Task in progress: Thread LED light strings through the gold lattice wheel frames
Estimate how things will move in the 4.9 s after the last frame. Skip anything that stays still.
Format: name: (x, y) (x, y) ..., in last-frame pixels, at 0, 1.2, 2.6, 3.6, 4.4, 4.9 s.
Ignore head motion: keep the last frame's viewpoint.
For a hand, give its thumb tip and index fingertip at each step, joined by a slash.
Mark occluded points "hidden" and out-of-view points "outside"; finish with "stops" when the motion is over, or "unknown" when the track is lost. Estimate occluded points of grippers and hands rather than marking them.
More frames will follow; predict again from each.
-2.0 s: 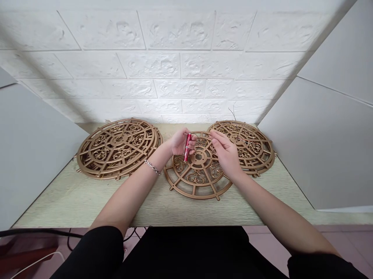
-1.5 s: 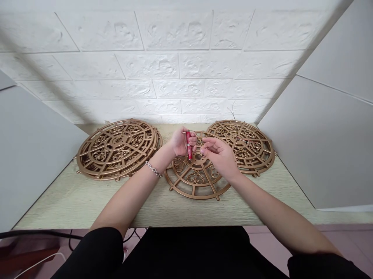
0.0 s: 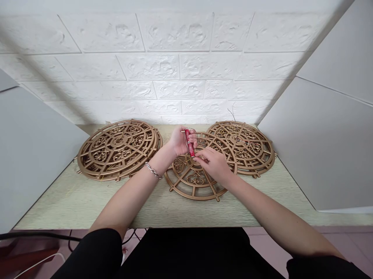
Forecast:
red battery stick: (189, 143) (190, 142) (190, 140) (178, 142) (173, 137) (169, 134)
left hand: (190, 129)/(189, 131) (190, 129)/(189, 131) (189, 125)/(194, 135) (186, 135)/(186, 148) (186, 136)/(185, 146) (181, 118)/(178, 136)
right hand: (194, 157)/(195, 159) (197, 156)/(196, 158) (198, 153)/(197, 154) (211, 145)/(206, 146) (214, 160)/(216, 165) (216, 154)/(218, 159)

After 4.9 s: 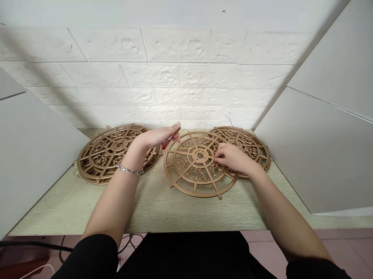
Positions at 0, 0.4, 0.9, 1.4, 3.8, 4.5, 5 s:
red battery stick: (170, 139) (166, 124) (149, 122) (156, 140) hidden (221, 173) (192, 141)
gold lattice wheel frame: (200, 162) (228, 148) (238, 149) (248, 149) stops
gold lattice wheel frame: (118, 150) (118, 150) (118, 150) (119, 150) hidden (219, 155) (198, 164)
left hand: (181, 124)/(178, 141) (167, 100)/(173, 123) (160, 127)/(150, 132) (159, 148)/(151, 147) unknown
right hand: (215, 158)/(217, 163) (240, 148)/(241, 151) (252, 151)/(247, 153) (249, 137)/(243, 136) (236, 129)/(229, 129) (237, 141)/(230, 140) (220, 152)/(222, 155)

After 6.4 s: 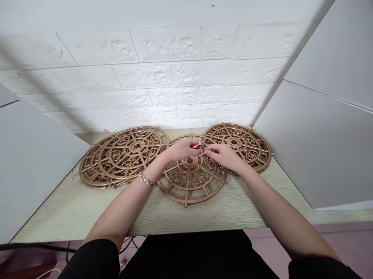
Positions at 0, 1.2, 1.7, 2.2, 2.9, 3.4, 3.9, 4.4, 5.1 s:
red battery stick: (196, 146) (199, 148) (186, 151) (187, 153) (204, 156) (198, 155) (192, 154) stops
left hand: (203, 153)/(197, 155) (210, 153)/(199, 159) (194, 131)/(192, 146) (198, 131)/(194, 152) (217, 163)/(203, 164) (213, 152)/(211, 165) (202, 146)/(195, 154) stops
right hand: (205, 151)/(206, 157) (205, 145)/(203, 147) (205, 144)/(205, 147) (207, 141)/(208, 147) (204, 144)/(205, 148) (202, 146)/(204, 148) (207, 143)/(208, 145) (200, 149)/(200, 154) (199, 152)/(201, 155)

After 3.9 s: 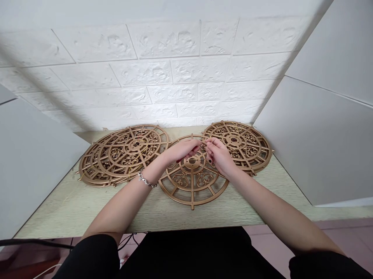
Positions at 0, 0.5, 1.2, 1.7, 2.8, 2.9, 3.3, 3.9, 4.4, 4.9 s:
red battery stick: (191, 152) (188, 154) (189, 154) (188, 155) (192, 145) (192, 146) (190, 144) (190, 144) (187, 140) (186, 155)
left hand: (201, 143)/(194, 151) (203, 142)/(196, 151) (202, 141)/(195, 152) (204, 144)/(195, 154) (196, 147)/(199, 150) (196, 148)/(198, 151) (195, 147)/(196, 150) (194, 148)/(195, 150) (192, 145)/(192, 146) (199, 135)/(193, 153)
right hand: (206, 140)/(207, 143) (199, 147)/(199, 151) (199, 149)/(200, 153) (199, 152)/(203, 154) (198, 150)/(200, 151) (198, 149)/(200, 151) (198, 148)/(200, 151) (198, 149)/(201, 151) (199, 148)/(201, 151) (201, 145)/(203, 147)

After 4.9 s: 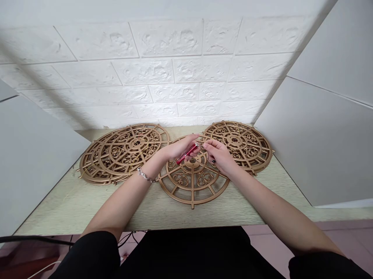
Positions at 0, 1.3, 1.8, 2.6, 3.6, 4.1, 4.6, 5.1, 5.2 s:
red battery stick: (187, 154) (188, 155) (187, 155) (183, 144) (187, 146) (188, 143) stops
left hand: (200, 135)/(194, 152) (203, 148)/(196, 153) (200, 146)/(193, 150) (184, 131)/(180, 136) (184, 133)/(181, 136) (184, 130)/(186, 135) (185, 127)/(191, 140) stops
right hand: (202, 144)/(204, 147) (199, 148)/(200, 151) (205, 142)/(203, 148) (194, 160)/(192, 163) (194, 160)/(195, 160) (196, 156)/(196, 155) (198, 154)/(199, 150) (197, 155)/(198, 154) (199, 154)/(199, 155)

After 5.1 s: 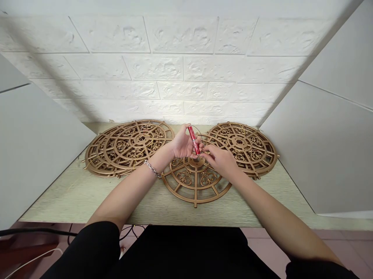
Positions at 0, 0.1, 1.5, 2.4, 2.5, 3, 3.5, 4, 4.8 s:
red battery stick: (194, 140) (194, 140) (194, 141) (193, 143) (192, 144) (175, 145) (163, 118) (148, 123) (168, 122)
gold lattice wheel frame: (196, 167) (196, 167) (196, 167) (196, 167) (196, 167) (197, 167) (216, 153) (238, 145) (241, 147)
gold lattice wheel frame: (139, 143) (139, 143) (139, 143) (139, 143) (139, 143) (139, 143) (139, 143) (137, 143) (137, 134)
left hand: (192, 124)/(194, 138) (191, 124)/(194, 137) (191, 126)/(195, 137) (196, 127)/(193, 143) (198, 129)/(193, 144) (191, 137)/(185, 151) (175, 129)/(166, 134) (152, 134)/(146, 136) (169, 124)/(163, 122)
right hand: (202, 154)/(203, 153) (203, 153)/(203, 154) (204, 154)/(204, 157) (216, 149)/(209, 148) (216, 152)/(211, 153) (212, 169)/(217, 174) (233, 156)/(235, 160) (252, 150)/(249, 152) (246, 131)/(242, 129)

